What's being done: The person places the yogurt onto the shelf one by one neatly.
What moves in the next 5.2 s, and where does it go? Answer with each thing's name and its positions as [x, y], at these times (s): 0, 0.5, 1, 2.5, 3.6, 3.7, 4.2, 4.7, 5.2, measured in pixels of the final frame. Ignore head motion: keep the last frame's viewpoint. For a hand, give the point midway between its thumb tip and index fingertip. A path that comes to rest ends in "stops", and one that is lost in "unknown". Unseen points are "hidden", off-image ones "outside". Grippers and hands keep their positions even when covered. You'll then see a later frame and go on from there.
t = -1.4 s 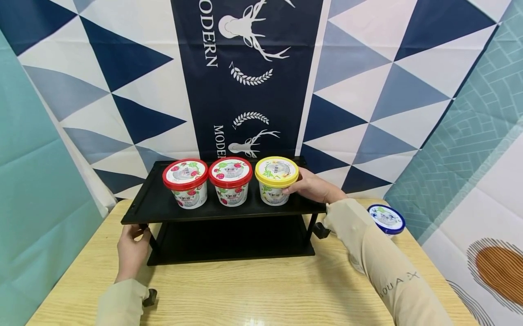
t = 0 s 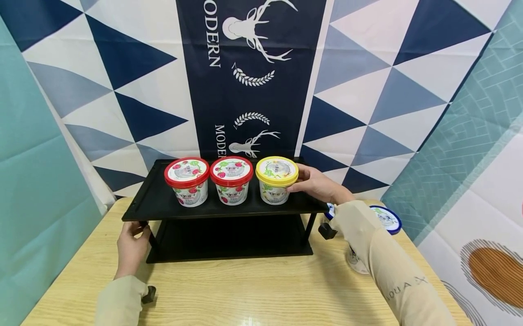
right hand: [293, 178] [312, 174] [332, 179] [390, 220] [409, 248] [408, 249] [401, 258] [393, 260] [388, 260]

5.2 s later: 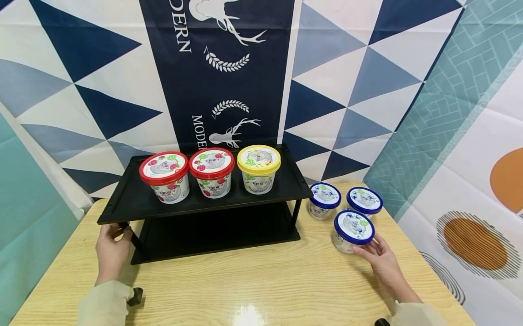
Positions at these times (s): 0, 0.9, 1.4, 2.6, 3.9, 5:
yogurt cup with blue lid: [352, 232] [352, 231] [353, 232] [353, 232] [342, 232] [321, 229]
right hand: [371, 238] [362, 236] [359, 231] [363, 232] [349, 230] [330, 228]

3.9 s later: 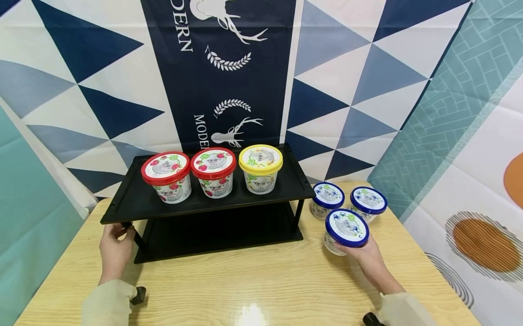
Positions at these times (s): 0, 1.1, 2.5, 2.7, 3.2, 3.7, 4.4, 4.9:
yogurt cup with blue lid: [345, 233] [324, 229] [302, 230] [299, 230] [291, 229] [285, 229] [275, 229] [266, 228]
right hand: [353, 230] [333, 228] [311, 230] [309, 230] [301, 229] [294, 228] [285, 228] [274, 226]

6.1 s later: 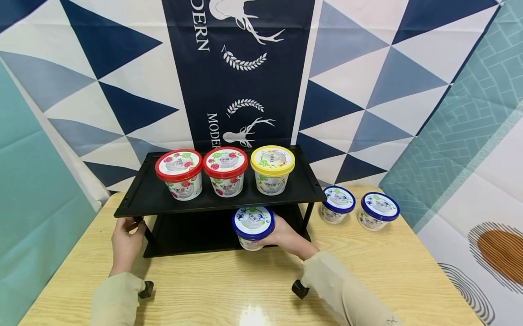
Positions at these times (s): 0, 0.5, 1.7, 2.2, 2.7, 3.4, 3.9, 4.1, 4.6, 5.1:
yogurt cup with blue lid: [253, 227] [245, 228] [228, 230] [224, 230] [223, 230] [219, 230] [213, 229] [209, 230] [205, 228] [203, 227]
right hand: [262, 225] [254, 226] [237, 228] [233, 227] [232, 227] [227, 226] [221, 224] [217, 225] [212, 223] [210, 222]

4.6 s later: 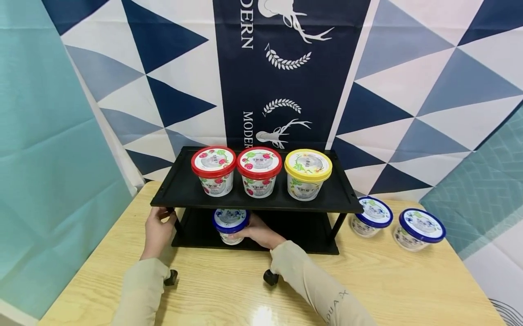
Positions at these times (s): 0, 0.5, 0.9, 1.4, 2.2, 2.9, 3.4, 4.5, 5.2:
yogurt cup with blue lid: [231, 225] [229, 223] [227, 223] [225, 223] [219, 223] stops
right hand: [239, 221] [236, 220] [234, 220] [231, 220] [225, 221] [227, 219] [228, 219] [273, 217] [302, 220]

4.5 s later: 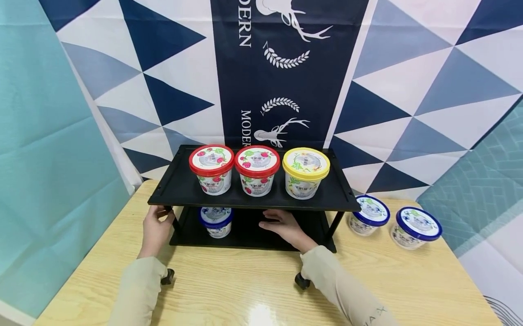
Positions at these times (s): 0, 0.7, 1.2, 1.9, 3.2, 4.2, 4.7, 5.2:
right hand: [271, 216] [300, 219] [321, 224] [362, 228] [396, 230] [385, 222] [376, 218] [378, 217]

